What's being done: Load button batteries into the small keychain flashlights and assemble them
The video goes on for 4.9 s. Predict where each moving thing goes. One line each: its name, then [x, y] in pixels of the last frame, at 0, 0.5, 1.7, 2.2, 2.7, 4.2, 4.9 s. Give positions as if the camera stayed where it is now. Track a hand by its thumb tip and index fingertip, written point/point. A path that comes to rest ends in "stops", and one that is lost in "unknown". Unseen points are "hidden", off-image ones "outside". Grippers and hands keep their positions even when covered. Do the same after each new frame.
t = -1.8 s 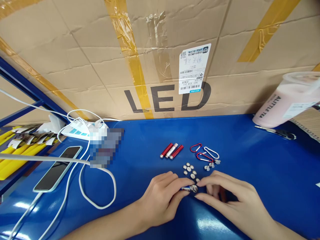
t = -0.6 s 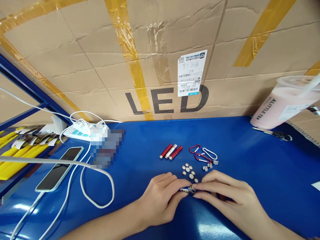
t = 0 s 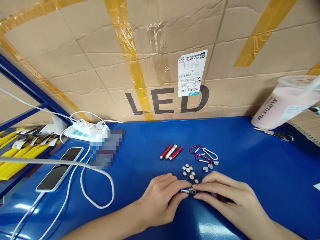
left hand: [188, 193]/[193, 188] [188, 193]/[193, 188] [189, 193]/[193, 189] [188, 193]/[193, 188] [187, 194]/[192, 189] [189, 197]/[192, 197] [188, 196]/[190, 199]
right hand: [197, 191]/[193, 189] [197, 192]/[193, 190] [197, 192]/[192, 190] [196, 194]/[192, 190] [196, 193]/[192, 191] [194, 192]/[193, 197] [189, 192]/[193, 199]

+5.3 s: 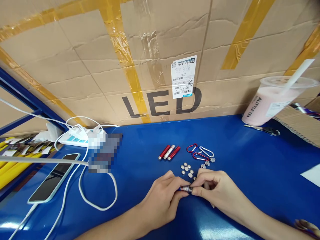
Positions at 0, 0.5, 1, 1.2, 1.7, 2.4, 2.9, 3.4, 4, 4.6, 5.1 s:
blue keychain flashlight: [184, 189] [183, 186] [182, 185] [182, 185] [176, 181] [178, 186] [179, 186] [180, 187] [177, 186] [174, 182] [179, 189]
silver flashlight end cap: [190, 189] [190, 187] [190, 185] [190, 184] [183, 178] [187, 182] [187, 183] [188, 184] [184, 181] [177, 176] [184, 185]
blue carabiner: [198, 153] [198, 153] [198, 153] [198, 153] [198, 155] [197, 157] [197, 157] [196, 158] [194, 163] [188, 180] hidden
red carabiner: [201, 157] [201, 157] [201, 157] [201, 157] hidden hidden [206, 155] [199, 147] [200, 149] stops
left hand: [186, 189]/[192, 189] [184, 187]/[190, 185] [186, 187]/[190, 182] [186, 186]/[189, 183] [180, 182]/[184, 179] [183, 186]/[185, 183] [184, 186]/[186, 183] [184, 187]/[188, 184] [185, 183]/[180, 191] [181, 180]/[174, 188] [189, 190]/[183, 197]
right hand: [186, 187]/[191, 194] [188, 185]/[189, 189] [188, 183]/[190, 185] [189, 183]/[189, 185] [196, 171]/[195, 168] [202, 162]/[194, 160] [205, 157]/[198, 150] [204, 158]/[197, 152] [201, 164]/[197, 165] [198, 186]/[193, 183] [196, 189]/[183, 181]

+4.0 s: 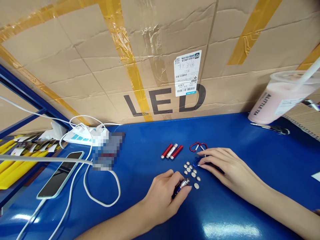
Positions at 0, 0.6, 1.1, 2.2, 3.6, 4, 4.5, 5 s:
blue keychain flashlight: [181, 186] [177, 181] [183, 188] [179, 181] [182, 188] [184, 191] [180, 184] [187, 189]
silver flashlight end cap: [187, 181] [180, 176] [187, 185] [181, 177] [185, 185] [186, 188] [182, 180] [192, 186]
blue carabiner: [198, 162] [191, 180] hidden [191, 183] [192, 192] [195, 192] [195, 181] [195, 182]
left hand: [188, 183]/[183, 190] [184, 180]/[178, 187] [193, 191]/[187, 197] [185, 182]/[180, 191] [186, 187]/[178, 195] [188, 189]/[180, 199] [190, 186]/[181, 191] [191, 190]/[189, 199]
right hand: [205, 164]/[201, 165] [202, 186]/[196, 184] [200, 190]/[187, 181] [209, 191]/[196, 188] [196, 192]/[187, 185] [198, 191]/[189, 191] [202, 182]/[191, 179] [201, 183]/[193, 178]

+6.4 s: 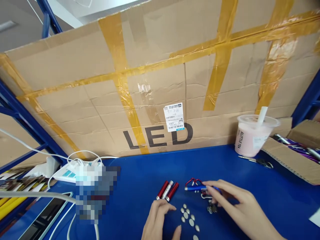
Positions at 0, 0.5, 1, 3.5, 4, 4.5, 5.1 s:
blue keychain flashlight: [195, 189] [204, 174] [206, 172] stops
red keychain flashlight: [172, 192] [172, 192] [172, 192] hidden [174, 223] [172, 219] outside
silver keychain flashlight: [167, 190] [167, 190] [167, 190] hidden [171, 196] stops
right hand: [209, 189]/[202, 187] [219, 181]/[211, 178] [222, 194]/[209, 185] unknown

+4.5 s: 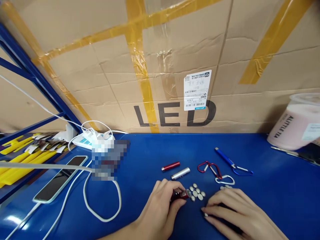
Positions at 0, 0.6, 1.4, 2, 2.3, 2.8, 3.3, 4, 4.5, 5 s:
red keychain flashlight: [181, 195] [197, 221] [199, 224] [190, 210] [192, 218] [192, 230] [195, 224] [195, 219] [192, 212] [194, 216]
silver button battery: hidden hidden [216, 204] [214, 207] [211, 207] [211, 210] [207, 222] hidden hidden hidden
silver button battery: hidden hidden hidden hidden hidden hidden hidden [200, 197] [200, 196] [207, 210]
left hand: [180, 194]/[185, 194] [198, 221]/[200, 221] [199, 222]/[202, 222] [189, 213]/[193, 210] [193, 222]/[195, 220] [197, 228]/[198, 228] [200, 228]/[200, 223] [196, 222]/[198, 219] [193, 218]/[200, 209] [195, 218]/[197, 219]

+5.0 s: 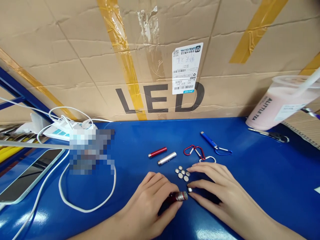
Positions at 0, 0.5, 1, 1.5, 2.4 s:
red keychain flashlight: [178, 197] [176, 196] [179, 203] [175, 197] [176, 198]
silver button battery: [190, 190] [193, 183] [190, 202] hidden hidden
left hand: [178, 199]/[180, 199] [178, 199]/[181, 197] [185, 208]/[184, 202] [178, 202]/[179, 198] [178, 199]/[181, 198]
right hand: [193, 189]/[188, 190] [200, 183]/[192, 185] [193, 201]/[194, 209] [194, 199]/[187, 192] [197, 181]/[193, 172]

